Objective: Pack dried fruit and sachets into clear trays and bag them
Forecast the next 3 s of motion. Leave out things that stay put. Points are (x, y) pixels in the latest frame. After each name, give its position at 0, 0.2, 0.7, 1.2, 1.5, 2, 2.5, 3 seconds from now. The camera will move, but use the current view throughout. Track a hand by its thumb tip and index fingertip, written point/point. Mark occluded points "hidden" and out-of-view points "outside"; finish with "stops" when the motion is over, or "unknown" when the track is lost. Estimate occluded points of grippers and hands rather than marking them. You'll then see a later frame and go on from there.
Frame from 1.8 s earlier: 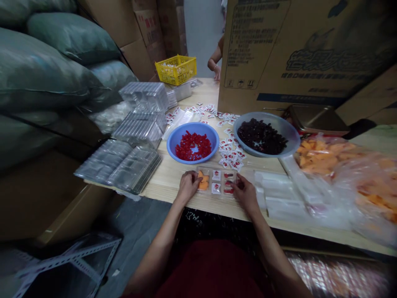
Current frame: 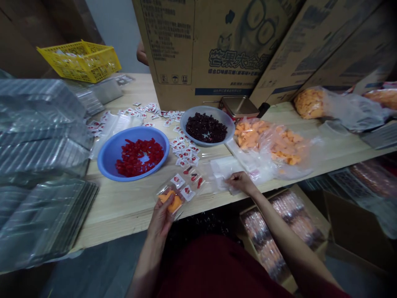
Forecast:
clear compartment tray: (183, 189) (190, 185) (208, 188) (215, 195) (217, 192) (227, 189) (232, 187) (237, 192)
clear plastic lid: (183, 188) (190, 184) (208, 187) (215, 194) (217, 192) (227, 189) (233, 186) (239, 191)
clear plastic bag: (226, 173) (226, 173) (230, 174) (225, 176) (224, 177) (233, 179) (238, 181) (247, 190)
left hand: (174, 196)/(171, 189) (183, 189)/(180, 184) (204, 193)/(198, 187) (210, 199)/(204, 191) (213, 196)/(207, 188) (224, 192)/(219, 191) (216, 195)/(209, 190) (222, 204)/(220, 201)
right hand: (224, 181)/(230, 185) (228, 180)/(230, 184) (235, 177)/(236, 179) (233, 178)/(231, 174) (231, 173)/(229, 176) (234, 192)/(231, 195) (232, 193)/(230, 198) (223, 220)/(221, 204)

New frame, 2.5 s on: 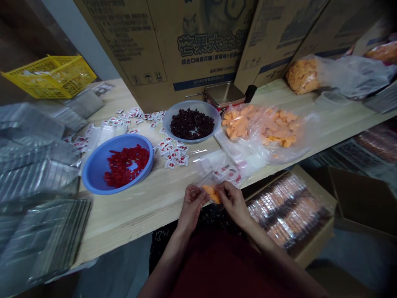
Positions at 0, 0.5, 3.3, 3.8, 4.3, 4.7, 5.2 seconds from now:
clear compartment tray: (220, 182) (226, 187) hidden hidden hidden outside (162, 210)
clear plastic lid: (220, 181) (227, 186) hidden hidden hidden hidden hidden
clear plastic bag: (220, 177) (231, 185) hidden hidden hidden hidden hidden
left hand: (204, 194)/(198, 189) (209, 203)/(210, 198) outside outside outside outside (155, 196)/(154, 200)
right hand: (219, 190)/(218, 195) (214, 218)/(208, 202) unknown

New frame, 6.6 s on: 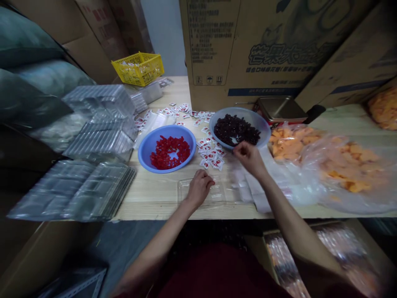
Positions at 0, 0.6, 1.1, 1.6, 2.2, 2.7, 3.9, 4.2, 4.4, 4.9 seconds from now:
dark dried fruit piece: (234, 151) (215, 179) stops
red dried fruit piece: hidden hidden (172, 150) (172, 147) (213, 188) stops
dark dried fruit piece: hidden hidden hidden (238, 138) (220, 186) (216, 186) stops
red dried fruit piece: hidden hidden hidden hidden hidden hidden (198, 171) (212, 191) (212, 192) (214, 195)
dark red dried fruit piece: hidden hidden hidden hidden hidden hidden (209, 171) (219, 193) stops
left hand: (215, 182)/(215, 184) (174, 162)/(176, 159) (172, 150)/(174, 150) (171, 147)/(172, 147) (215, 190)/(219, 191) (176, 155)/(176, 152) (197, 168)/(195, 164) (215, 193)/(215, 189) (216, 198)/(217, 201) (207, 163)/(206, 157)
right hand: (233, 151)/(233, 153) (224, 171)/(219, 171) (234, 141)/(231, 138) (237, 137)/(239, 137) (223, 187)/(220, 189) (256, 157)/(252, 153) (213, 177)/(212, 171) (219, 193)/(222, 195) (218, 198)/(218, 202) (224, 165)/(220, 162)

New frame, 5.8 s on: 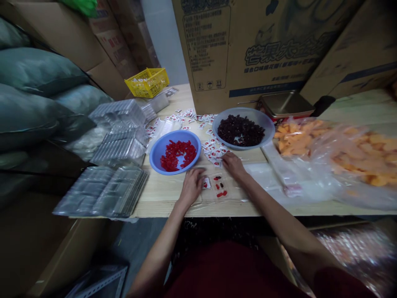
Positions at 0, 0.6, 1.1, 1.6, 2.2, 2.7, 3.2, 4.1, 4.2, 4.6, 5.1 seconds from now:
white and red sachet: (221, 159) (209, 192) stops
orange dried mango slices: hidden hidden hidden hidden (371, 164) (387, 175) (234, 188) (184, 188) (182, 190) (186, 196) (186, 195)
left hand: (202, 179)/(205, 173) (207, 188)/(208, 190) (211, 195)/(211, 191) (207, 189)/(208, 182) (201, 192)/(202, 187) (216, 186)/(217, 182) (224, 191)/(223, 182) (179, 187)/(176, 188) (178, 191)/(174, 191) (183, 203)/(183, 205) (187, 201)/(185, 198)
right hand: (224, 161)/(221, 162) (218, 198)/(215, 198) (223, 205)/(217, 201) (350, 164)/(352, 163) (371, 162)/(368, 161) (393, 172)/outside (243, 185)/(243, 181) (195, 191)/(190, 191) (193, 192)/(189, 192) (192, 189)/(191, 190) (191, 192)/(187, 192)

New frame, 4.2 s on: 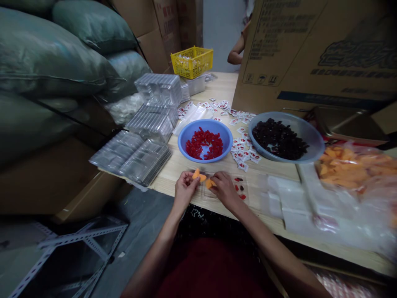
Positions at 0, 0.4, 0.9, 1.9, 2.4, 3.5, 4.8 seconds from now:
orange dried mango slices: (203, 179) (205, 186) stops
left hand: (201, 178)/(195, 177) (203, 191)/(200, 193) (206, 191)/(204, 187) (154, 163)/(153, 163) (148, 165)/(147, 169) (144, 170)/(144, 174) (153, 163)/(151, 168)
right hand: (212, 184)/(208, 183) (211, 181)/(210, 182) (210, 183)/(206, 182) (254, 197)/(251, 188) (252, 197)/(249, 191) (249, 202)/(246, 195) (244, 202)/(241, 196)

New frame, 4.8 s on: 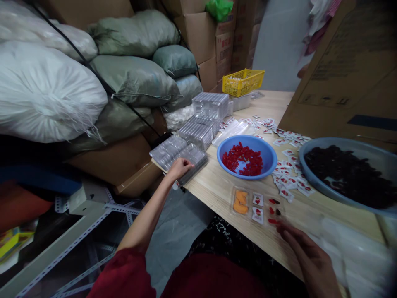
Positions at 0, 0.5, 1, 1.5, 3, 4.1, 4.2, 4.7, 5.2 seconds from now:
clear compartment tray: (257, 208) (257, 208) (257, 208) (257, 208) (257, 208) (254, 212) (255, 211) (268, 231) (278, 235)
clear compartment tray lid: hidden hidden hidden (189, 161) (263, 213) (254, 211) (254, 210) (267, 229) (276, 234)
red dried fruit piece: (272, 200) (272, 200) (272, 200) (272, 200) (272, 200) (272, 210) (273, 210) (289, 227) (296, 224)
dark dried fruit piece: (277, 202) (277, 202) (277, 202) (277, 202) (277, 202) (276, 213) (277, 213) (295, 231) (300, 225)
red dried fruit piece: (272, 210) (272, 210) (272, 210) (272, 210) (272, 210) (268, 219) (268, 218) (283, 238) (294, 238)
dark dried fruit piece: (278, 212) (278, 212) (278, 212) (278, 212) (278, 212) (272, 223) (272, 222) (290, 243) (301, 240)
red dried fruit piece: (272, 220) (272, 220) (272, 220) (272, 220) (272, 220) (262, 228) (263, 228) (279, 249) (292, 249)
dark red dried fruit piece: (278, 223) (278, 223) (278, 223) (278, 223) (278, 223) (269, 233) (270, 232) (287, 255) (303, 253)
white and red sachet: (257, 199) (257, 199) (257, 199) (257, 199) (257, 199) (255, 205) (256, 205) (269, 221) (274, 223)
white and red sachet: (257, 214) (257, 214) (257, 214) (257, 214) (257, 214) (251, 218) (251, 217) (264, 236) (279, 246)
orange dried mango slices: (241, 202) (241, 202) (241, 202) (241, 202) (241, 202) (240, 202) (241, 202) (247, 214) (255, 230)
left hand: (194, 165)/(191, 169) (193, 166)/(191, 168) (191, 166)/(191, 168) (185, 163)/(185, 163) (243, 214)/(240, 202) (238, 193)/(238, 184) (239, 195)/(237, 184) (247, 207)/(242, 195) (262, 230)/(262, 221)
right hand: (286, 234)/(281, 226) (286, 235)/(281, 227) (286, 237)/(281, 228) (286, 237)/(281, 229) (300, 228)/(310, 231) (270, 229)/(281, 211) (270, 229)/(283, 211) (296, 241)/(290, 229) (334, 252)/(329, 241)

